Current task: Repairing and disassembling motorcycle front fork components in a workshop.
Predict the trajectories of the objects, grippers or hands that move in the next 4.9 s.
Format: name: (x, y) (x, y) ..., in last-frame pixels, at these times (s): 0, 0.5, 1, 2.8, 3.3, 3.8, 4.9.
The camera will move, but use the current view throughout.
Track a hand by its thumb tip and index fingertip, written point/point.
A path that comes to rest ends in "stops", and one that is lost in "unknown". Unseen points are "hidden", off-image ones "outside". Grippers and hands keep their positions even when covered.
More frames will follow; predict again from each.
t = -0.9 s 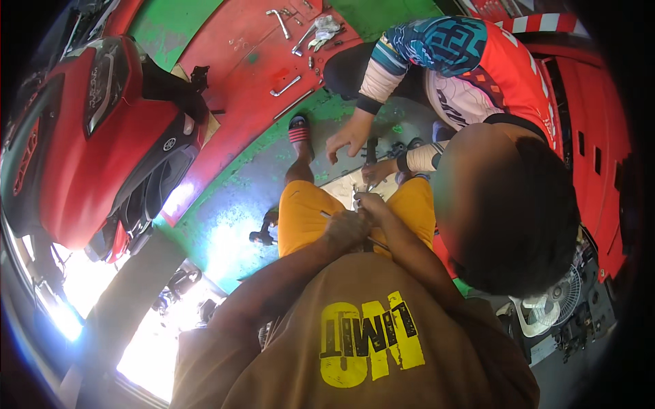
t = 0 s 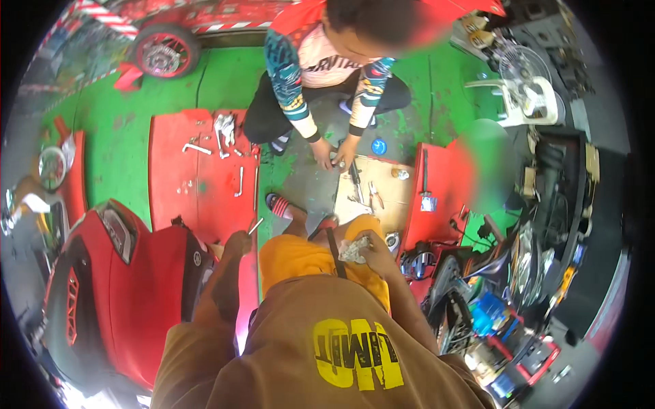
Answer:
black and chrome fork leg: (336, 160) (336, 160) (331, 175) (318, 225) (354, 243) (337, 289) hidden
dirty white rag: (354, 249) (358, 224) hidden (367, 209) (360, 224) (378, 225) hidden
left hand: (236, 236)/(234, 237) (258, 238)/(256, 233) (258, 237)/(247, 227) (333, 245)/(329, 238) (348, 280)/(346, 274) (340, 292)/(339, 289) (333, 363)/(317, 352)
right hand: (359, 250)/(355, 238) (355, 235)/(358, 234) (325, 182)/(342, 169) (378, 206)/(374, 200) (383, 229)/(378, 225) (392, 197)/(388, 175) unknown

